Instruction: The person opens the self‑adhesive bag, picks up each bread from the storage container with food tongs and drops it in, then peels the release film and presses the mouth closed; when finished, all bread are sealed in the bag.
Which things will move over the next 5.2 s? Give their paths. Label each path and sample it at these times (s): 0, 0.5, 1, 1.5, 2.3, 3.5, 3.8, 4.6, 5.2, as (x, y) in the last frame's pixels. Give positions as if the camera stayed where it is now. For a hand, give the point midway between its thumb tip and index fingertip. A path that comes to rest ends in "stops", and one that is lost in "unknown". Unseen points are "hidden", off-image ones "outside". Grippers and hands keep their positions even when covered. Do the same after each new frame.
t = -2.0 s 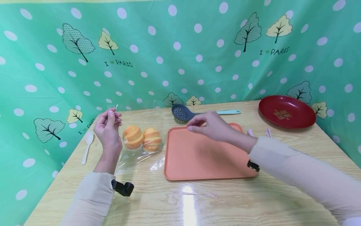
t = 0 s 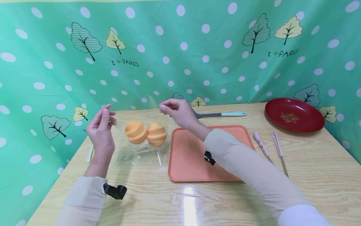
striped golden bread roll: (136, 132) (134, 136) (140, 144) stops
left hand: (105, 106) (99, 106) (107, 114) (111, 118) (109, 116) (111, 116) (112, 116) (106, 118) (111, 116)
right hand: (157, 107) (155, 105) (165, 109) (166, 109) (164, 114) stops

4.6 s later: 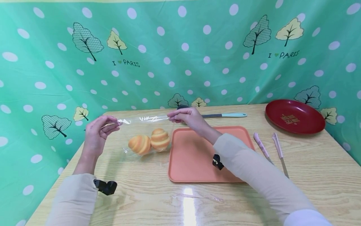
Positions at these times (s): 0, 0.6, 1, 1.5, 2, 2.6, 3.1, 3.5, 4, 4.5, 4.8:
left hand: (107, 118) (112, 116) (112, 115) (112, 117) (112, 116) (114, 116) (113, 116) (114, 116) (110, 117) stops
right hand: (169, 115) (167, 114) (167, 115) (168, 115) (160, 111) (121, 120) (117, 125) (124, 126) (136, 129) (149, 128) (158, 128)

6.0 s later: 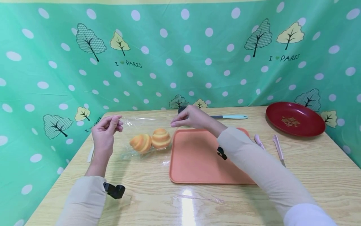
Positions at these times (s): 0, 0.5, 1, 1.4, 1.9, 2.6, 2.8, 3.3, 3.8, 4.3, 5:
clear plastic self-adhesive bag: (147, 137) (148, 137) (148, 137) (148, 137) (146, 135) (138, 151) (139, 148) (140, 149) (142, 152) (142, 152) (142, 157)
striped golden bread roll: (141, 143) (141, 143) (141, 144) (141, 144) (138, 142) (127, 161) (129, 158) (131, 156) (133, 156) stops
striped golden bread roll: (161, 139) (161, 139) (161, 139) (161, 138) (159, 137) (150, 158) stops
left hand: (116, 116) (115, 116) (116, 117) (117, 119) (112, 116) (106, 126) (111, 122) (112, 125) (121, 133) (125, 137) (127, 156)
right hand: (169, 126) (170, 125) (172, 125) (172, 122) (170, 122) (162, 134) (161, 129) (162, 127) (162, 128) (158, 137) (154, 157)

